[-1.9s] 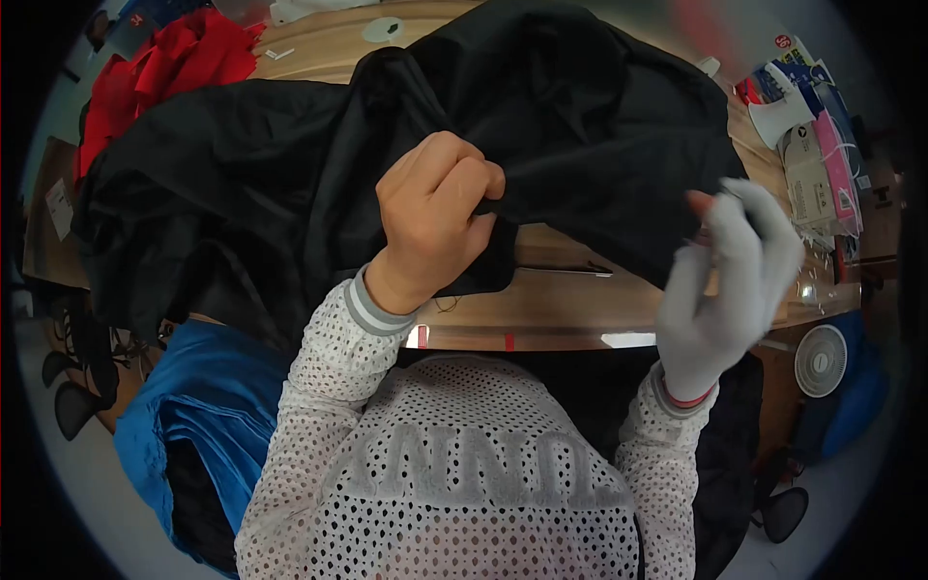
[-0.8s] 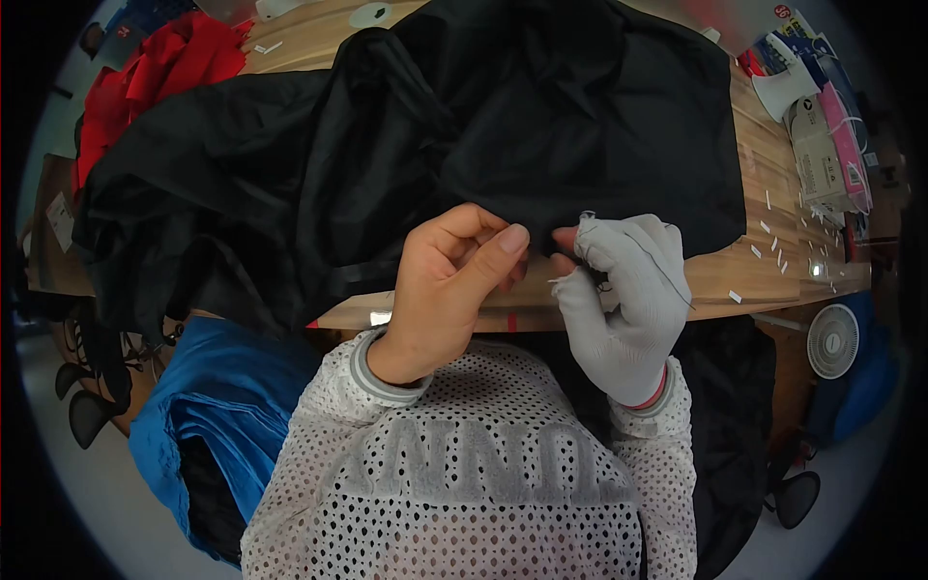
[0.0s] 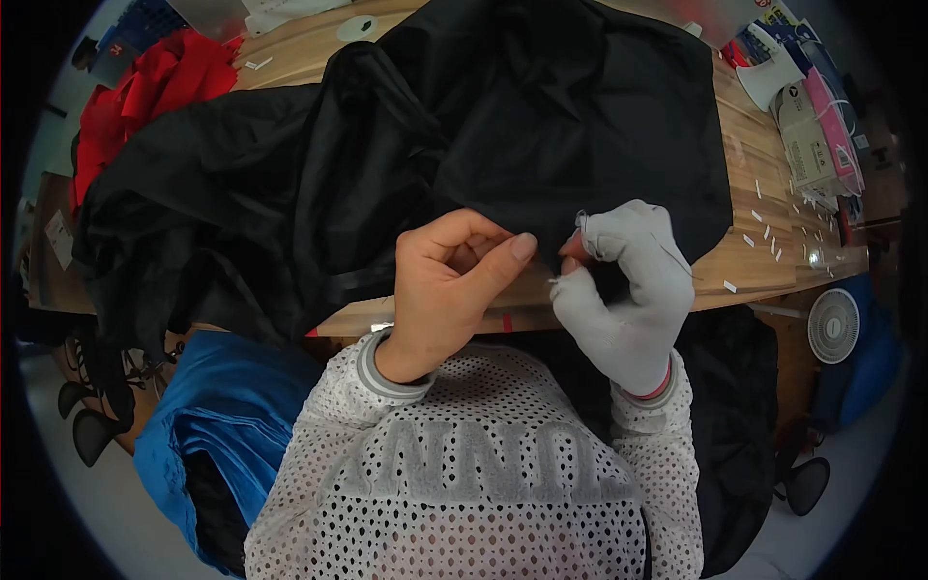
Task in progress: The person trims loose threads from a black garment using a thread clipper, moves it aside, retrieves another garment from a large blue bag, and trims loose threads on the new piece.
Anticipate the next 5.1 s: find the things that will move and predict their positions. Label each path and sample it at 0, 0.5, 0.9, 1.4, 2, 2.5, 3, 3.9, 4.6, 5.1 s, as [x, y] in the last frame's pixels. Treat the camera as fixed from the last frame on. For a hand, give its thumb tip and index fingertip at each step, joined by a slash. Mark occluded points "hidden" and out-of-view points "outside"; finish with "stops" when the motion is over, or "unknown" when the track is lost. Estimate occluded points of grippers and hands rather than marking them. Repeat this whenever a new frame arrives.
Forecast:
black garment: [428, 162] [420, 163] [409, 165] [416, 175] [418, 177] [422, 179] [425, 179] [404, 169] [458, 130] [455, 147]
metal thread clipper: [549, 245] [549, 245] [549, 245] [549, 245] [549, 245] [549, 245] [549, 245] [549, 245] [729, 354] [596, 286]
left hand: [524, 243]/[518, 248] [531, 256]/[519, 250] [517, 243]/[514, 245] [515, 265]/[509, 255] [522, 277]/[494, 244] [522, 272]/[489, 230] [518, 260]/[496, 235] [549, 108]/[554, 82] [569, 217]/[574, 173] [578, 248]/[585, 199]
right hand: [585, 260]/[584, 243] [561, 255]/[561, 221] [620, 266]/[624, 250] [566, 281]/[572, 261] [563, 267]/[567, 246] [570, 286]/[576, 263] [604, 276]/[615, 259] [539, 300]/[542, 272] [733, 378]/[726, 286] [598, 299]/[585, 261]

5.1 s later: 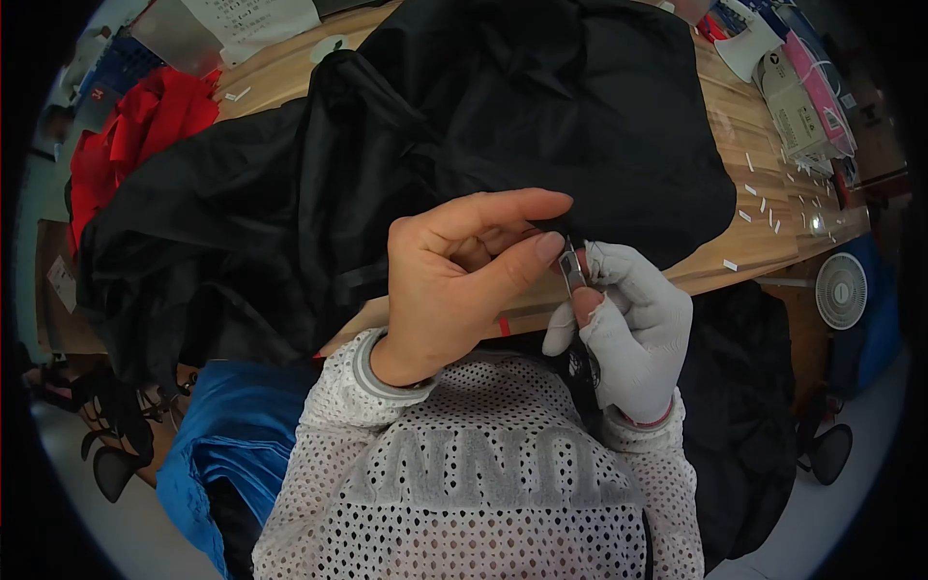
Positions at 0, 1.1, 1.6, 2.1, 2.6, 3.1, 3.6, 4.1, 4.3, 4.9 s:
black garment: [420, 162] [417, 165] [412, 171] [411, 172] [407, 175] [401, 168] [404, 170] [407, 159] [409, 160] [400, 169]
metal thread clipper: [576, 281] [579, 278] [697, 247] [568, 294] [570, 296] [573, 260] [604, 232] [544, 264] [533, 274] [555, 268]
left hand: [552, 246]/[555, 196] [552, 252]/[554, 204] [548, 273]/[548, 226] [548, 264]/[544, 215] [542, 267]/[541, 222] [537, 241]/[535, 189] [529, 226]/[523, 214] [508, 219]/[503, 179] [509, 235]/[496, 176] [516, 254]/[502, 196]
right hand: [579, 294]/[564, 257] [582, 290]/[568, 263] [690, 245]/[677, 217] [572, 304]/[563, 283] [573, 305]/[559, 283] [580, 269]/[572, 243] [607, 238]/[598, 228] [552, 273]/[535, 261] [542, 287]/[526, 271] [563, 285]/[546, 259]

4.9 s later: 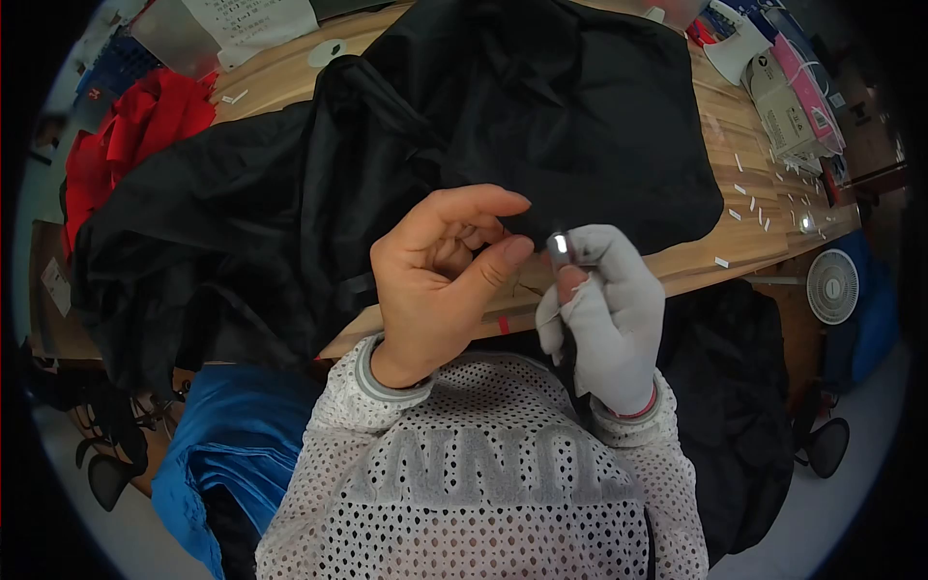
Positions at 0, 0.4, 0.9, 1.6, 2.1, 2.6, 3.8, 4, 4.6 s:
black garment: [413, 165] [402, 160] [401, 120] [407, 139] [394, 141] [374, 146] [372, 147] [365, 145] [413, 157]
metal thread clipper: [561, 258] [505, 313] [549, 267] stops
left hand: [524, 246]/[511, 191] [515, 206]/[506, 170] [535, 141]/[532, 110] [548, 170]/[544, 136] [535, 170]/[522, 119] [525, 174]/[545, 148] [539, 142]/[537, 118] [530, 153]/[531, 108] [536, 219]/[529, 162]
right hand: [567, 275]/[551, 252] [529, 319]/[519, 297] [572, 376]/[562, 352] [605, 166]/[594, 135] [677, 148]/[684, 106] [608, 169]/[595, 143] [604, 151]/[607, 107] [605, 143]/[595, 104] [581, 135]/[590, 121]

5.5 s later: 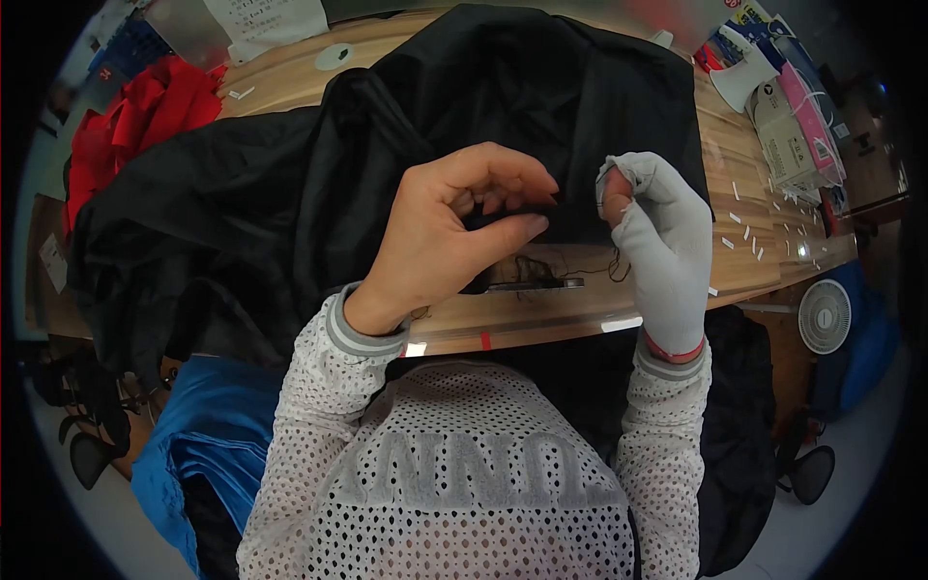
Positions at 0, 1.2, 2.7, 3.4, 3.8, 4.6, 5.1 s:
black garment: [399, 162] [357, 143] [374, 134] [363, 143] [365, 144] [360, 146] [362, 157]
left hand: [533, 227]/[548, 183] [584, 162]/[586, 113] [493, 183]/[494, 152] [490, 182]/[486, 134] [482, 190]/[490, 161] [467, 185]/[478, 153] [489, 212]/[501, 187]
right hand: [613, 200]/[599, 184] [651, 148]/[647, 110] [581, 167]/[575, 151] [540, 184]/[542, 151] [562, 175]/[546, 162] [547, 194]/[533, 175] [526, 244]/[511, 227]

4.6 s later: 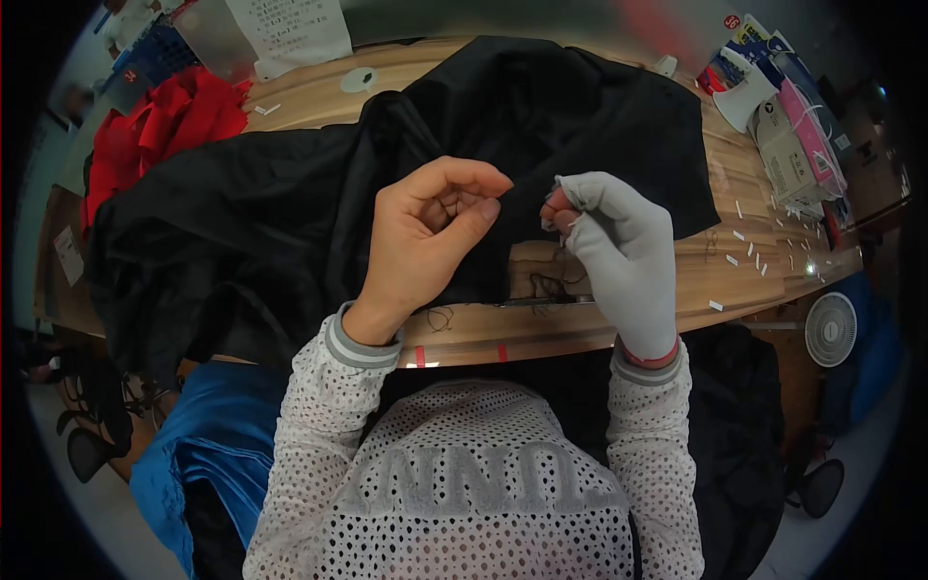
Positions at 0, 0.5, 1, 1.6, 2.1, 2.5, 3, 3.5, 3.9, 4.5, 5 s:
black garment: [399, 168] [400, 178] [430, 177] [442, 181] [447, 184] [446, 185] [438, 185] [446, 193] [433, 198] [424, 183] [417, 187]
left hand: [493, 206]/[504, 178] [512, 232]/[522, 209] [511, 230]/[525, 222] [507, 249]/[512, 237] [506, 257]/[509, 245] [507, 262]/[513, 249] [495, 248]/[496, 239] [517, 269]/[532, 254] [482, 237]/[490, 231] [505, 227]/[504, 207] [518, 240]/[523, 222]
right hand: [563, 216]/[552, 199] [546, 260]/[533, 244] [636, 187]/[611, 132] [573, 261]/[571, 236] [563, 253]/[558, 234] [558, 260]/[551, 239] [592, 257]/[581, 232] [575, 258]/[566, 237] [554, 270]/[543, 267] [554, 203]/[550, 178] [556, 218]/[550, 198]

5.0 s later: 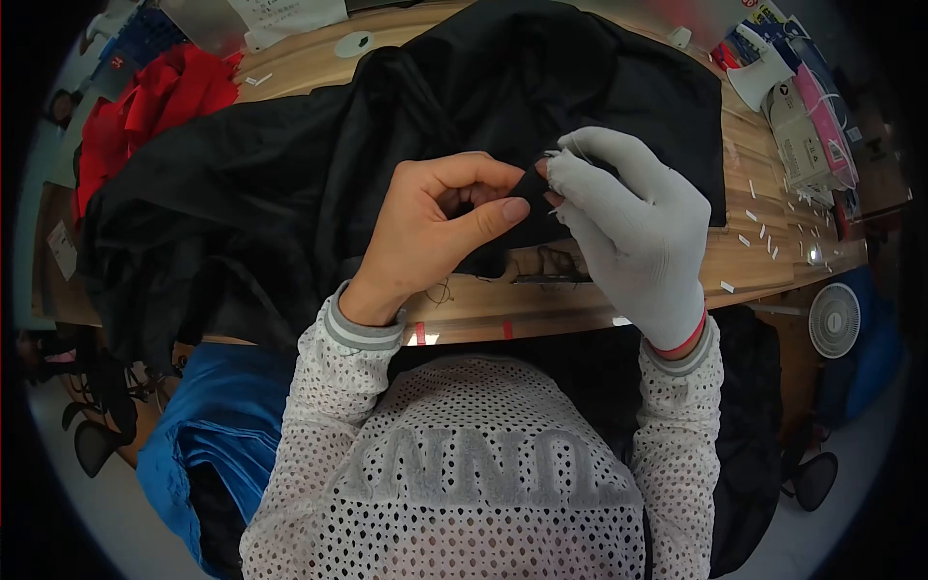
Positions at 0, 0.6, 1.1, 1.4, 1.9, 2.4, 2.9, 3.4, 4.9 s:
black garment: [409, 149] [394, 169] [414, 179] [421, 180] [437, 160] [444, 164] [446, 173] stops
left hand: [524, 209]/[530, 189] [525, 202]/[523, 213] [556, 255]/[559, 234] [538, 245]/[549, 235] [525, 230]/[537, 208] [543, 246]/[567, 222] [532, 261]/[569, 240] [529, 265]/[557, 245] [530, 253]/[552, 231]
right hand: [567, 185]/[561, 162] [611, 222]/[594, 201] [629, 235]/[603, 211] [640, 190]/[620, 170] [608, 222]/[609, 190] [654, 296]/[688, 272] [602, 289]/[608, 264] [587, 287]/[604, 260] [605, 261]/[594, 239]

